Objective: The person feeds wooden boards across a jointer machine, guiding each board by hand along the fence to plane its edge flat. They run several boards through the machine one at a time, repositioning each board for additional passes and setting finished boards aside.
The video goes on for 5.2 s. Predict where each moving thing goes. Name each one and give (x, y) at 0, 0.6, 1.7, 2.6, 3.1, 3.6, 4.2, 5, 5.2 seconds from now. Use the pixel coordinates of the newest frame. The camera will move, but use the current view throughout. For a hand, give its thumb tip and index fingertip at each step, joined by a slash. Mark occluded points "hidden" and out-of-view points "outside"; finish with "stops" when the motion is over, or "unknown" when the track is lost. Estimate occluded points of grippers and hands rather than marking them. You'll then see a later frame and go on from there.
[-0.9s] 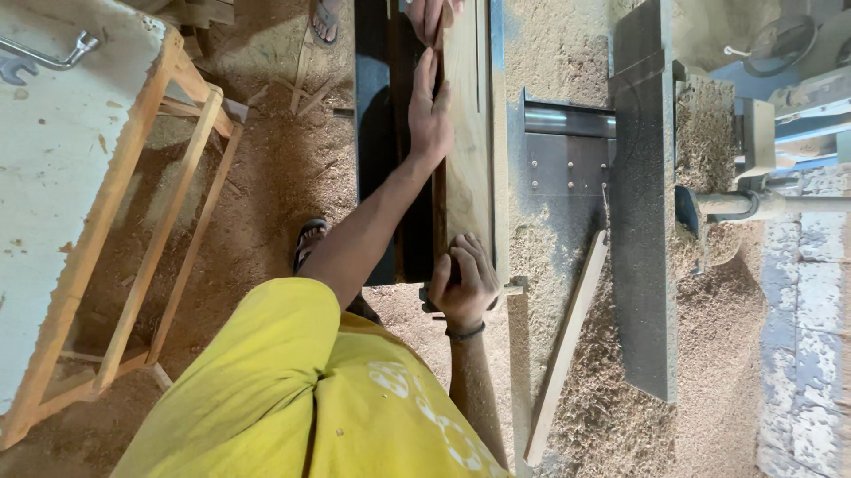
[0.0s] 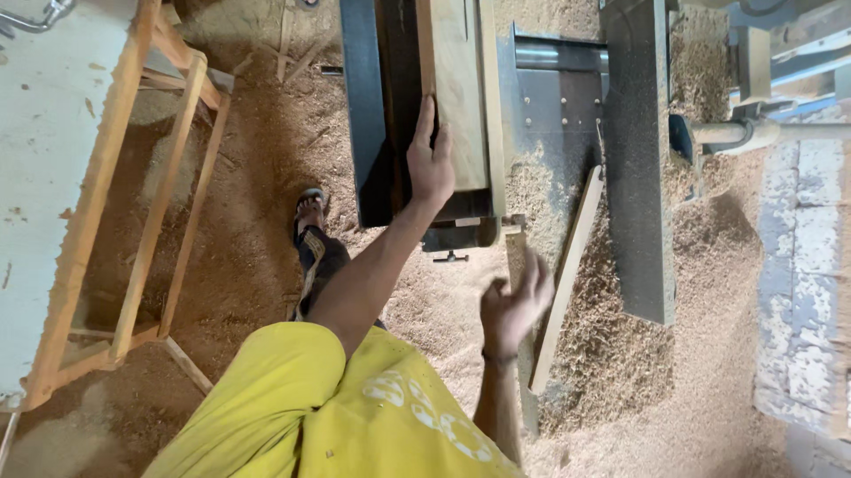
thick wooden board: (455, 82) (454, 99) (451, 66) (449, 35) outside outside (377, 64) (438, 268) (460, 265)
thin wooden push stick: (566, 279) (578, 266) (489, 256) (485, 213) (494, 145) (560, 248) (559, 279) stops
left hand: (447, 125)/(428, 96) (445, 98)/(424, 68) (441, 70)/(423, 42) (439, 6)/outside outside (220, 135)/(228, 154) (283, 283)/(283, 270) (422, 280)/(433, 276) (449, 273)/(439, 245)
right hand: (515, 278)/(529, 248) (533, 378)/(518, 373) (491, 377)/(501, 354) (485, 339)/(496, 312) (512, 249)/(518, 222) (544, 330)/(562, 315) (355, 180)/(400, 148) (419, 409)/(446, 391) (452, 395)/(473, 381)

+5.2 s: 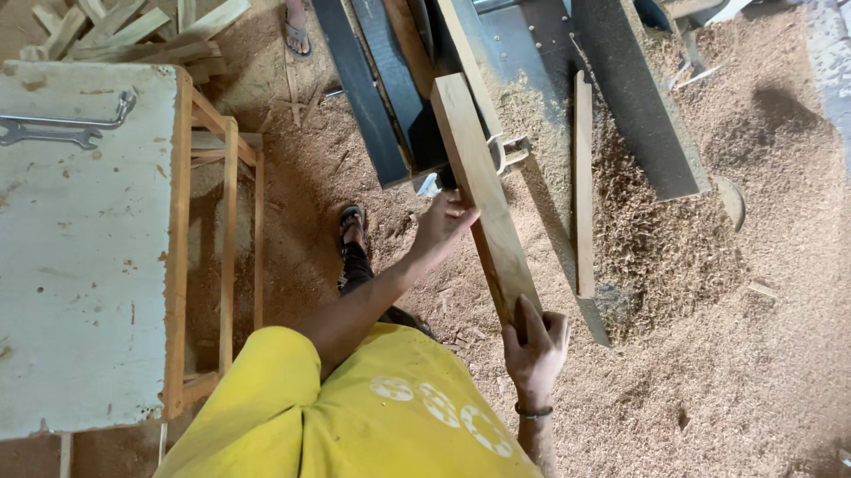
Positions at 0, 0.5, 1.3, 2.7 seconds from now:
thick wooden board: (487, 206) (480, 182) (470, 156) (453, 105)
left hand: (475, 208)/(462, 194) (475, 177)/(451, 139) (463, 152)/(438, 118) (443, 93)/(420, 63)
right hand: (512, 321)/(528, 300) (514, 293)/(526, 269) (501, 254)/(501, 245) (480, 192)/(480, 185)

